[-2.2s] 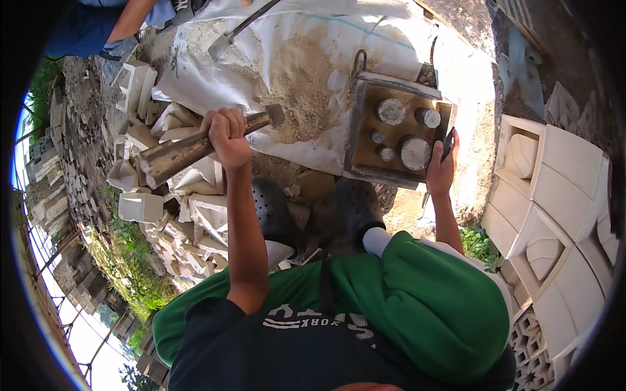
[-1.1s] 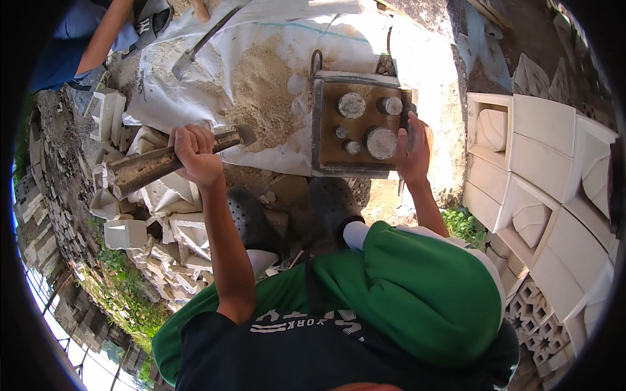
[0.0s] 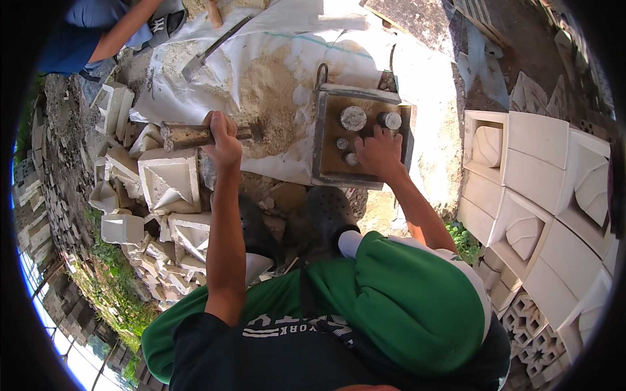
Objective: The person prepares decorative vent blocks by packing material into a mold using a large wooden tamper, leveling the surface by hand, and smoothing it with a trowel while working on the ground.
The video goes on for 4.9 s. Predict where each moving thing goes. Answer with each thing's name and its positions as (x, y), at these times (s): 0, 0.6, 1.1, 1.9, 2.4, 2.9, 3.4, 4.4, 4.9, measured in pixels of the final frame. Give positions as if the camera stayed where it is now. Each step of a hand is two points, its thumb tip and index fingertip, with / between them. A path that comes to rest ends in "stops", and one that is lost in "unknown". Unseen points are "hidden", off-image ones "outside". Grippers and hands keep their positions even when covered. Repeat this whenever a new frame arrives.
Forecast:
large wooden tamper: (203, 135) (188, 136) (187, 137) (188, 140) (182, 142) (171, 147) (168, 153) (199, 122) (185, 120)
left hand: (217, 112)/(222, 132) (191, 113)/(195, 134) (195, 109)/(201, 130) (196, 118)/(199, 138) (195, 119)/(198, 140) (185, 115)/(191, 139) (189, 118)/(196, 141) (214, 109)/(220, 126) (203, 107)/(208, 126)
right hand: (361, 143)/(371, 147) (358, 143)/(365, 145) (404, 149)/(415, 131) stops

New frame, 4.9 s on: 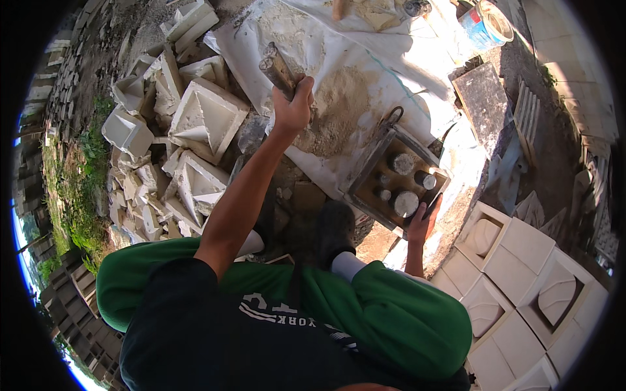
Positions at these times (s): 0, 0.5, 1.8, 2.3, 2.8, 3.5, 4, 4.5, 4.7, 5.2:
large wooden tamper: (282, 76) (261, 86) (254, 97) (253, 107) (279, 114) (261, 102) (268, 106) (269, 125) (291, 113) (267, 115)
left hand: (305, 77)/(300, 96) (299, 72)/(288, 93) (295, 91)/(282, 110) (293, 97)/(280, 116) (304, 100)/(296, 119) (302, 91)/(289, 111) (306, 97)/(292, 115) (308, 112)/(295, 128) (321, 105)/(309, 120) (303, 103)/(291, 120)

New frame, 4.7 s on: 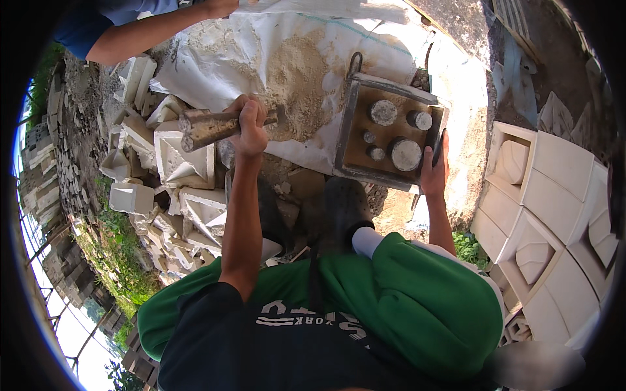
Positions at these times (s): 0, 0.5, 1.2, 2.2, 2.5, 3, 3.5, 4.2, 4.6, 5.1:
large wooden tamper: (225, 124) (198, 143) (214, 112) (176, 152) (169, 142) (154, 165) (198, 132) (173, 160) (194, 157) (222, 112)
left hand: (250, 100)/(248, 120) (224, 112)/(224, 132) (232, 93)/(231, 111) (194, 120)/(196, 141) (183, 110)/(190, 135) (172, 125)/(179, 148) (215, 104)/(217, 125) (198, 116)/(199, 138) (223, 112)/(224, 131) (237, 92)/(239, 111)
right hand: (431, 148)/(450, 131) (432, 146)/(450, 129) (431, 147)/(447, 131) (433, 147)/(451, 131) (432, 147)/(451, 129) (433, 146)/(451, 130) (429, 145)/(448, 128) (432, 147)/(453, 130) (431, 144)/(451, 128) (462, 89)/(463, 67)

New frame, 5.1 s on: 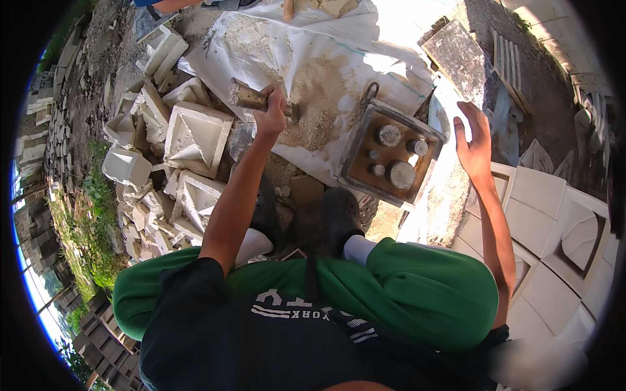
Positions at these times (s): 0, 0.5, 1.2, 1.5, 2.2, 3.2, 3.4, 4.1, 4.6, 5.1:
large wooden tamper: (259, 101) (302, 70) (357, 115) (343, 123) (352, 130) (350, 130) (333, 113) (326, 106) (314, 111) (311, 111)
white woven sack sheet: (315, 86) (315, 86) (320, 84) (317, 82) (328, 80) (326, 86) (325, 83) stops
left hand: (278, 88)/(275, 104) (299, 104)/(294, 84) (280, 132)/(282, 139) (279, 126)/(285, 125) (290, 126)/(300, 126) (283, 144)/(279, 151) (284, 144)/(282, 153) stops
right hand: (458, 121)/(461, 105) (275, 54)/(296, 49) (360, 86)/(361, 106) (347, 98)/(349, 116) (373, 108)/(371, 129) (349, 107)/(345, 120) (335, 92)/(337, 108) (324, 82)/(330, 105) (294, 92)/(303, 111) (293, 90)/(301, 110)

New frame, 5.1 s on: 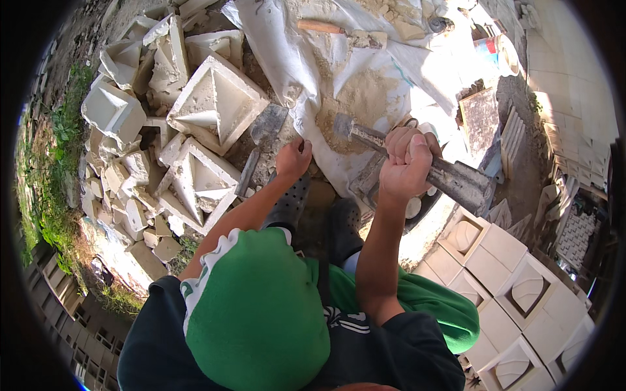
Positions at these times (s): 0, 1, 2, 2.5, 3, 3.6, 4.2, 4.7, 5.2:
large wooden tamper: (416, 160) (407, 151) (389, 129) (392, 130) (404, 132) (425, 134) (434, 154) (443, 153) (406, 142)
right hand: (406, 131)/(404, 152) (396, 125)/(398, 147) (386, 114)/(389, 132) (386, 111)/(391, 131) (405, 115)/(406, 132) (424, 107)/(425, 126) (425, 125)/(427, 150) (442, 128)/(441, 147) (403, 122)/(402, 139)

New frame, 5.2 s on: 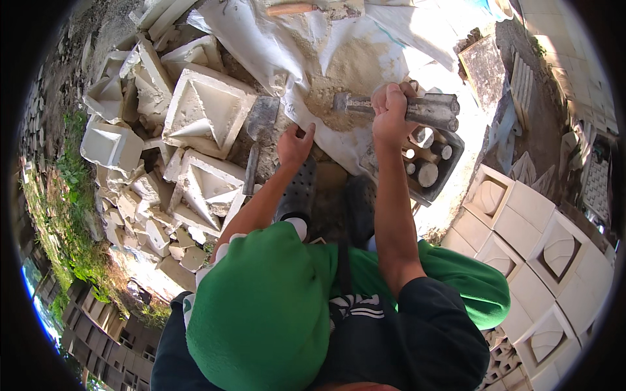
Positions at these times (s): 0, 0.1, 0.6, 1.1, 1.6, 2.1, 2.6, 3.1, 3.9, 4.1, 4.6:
large wooden tamper: (401, 107) (417, 111) (390, 99) (373, 89) (369, 87) (367, 93) (359, 94) (440, 141) (431, 118) (364, 91) (357, 104)
left hand: (311, 126)/(302, 137) (312, 127)/(302, 137) (309, 126)/(301, 137) (309, 126)/(301, 136) (309, 127)/(302, 138) (308, 126)/(301, 136) (308, 124)/(302, 132) (332, 129)/(321, 138) (312, 128)/(302, 132) (304, 124)/(299, 127) (306, 127)/(304, 127)
right hand: (393, 86)/(397, 104) (407, 85)/(411, 107) (380, 78)/(387, 99) (361, 73)/(371, 93) (350, 69)/(364, 90) (346, 74)/(353, 92) (336, 84)/(343, 101) (436, 119)/(439, 132) (421, 80)/(427, 112) (344, 73)/(353, 93) (339, 87)/(354, 107)

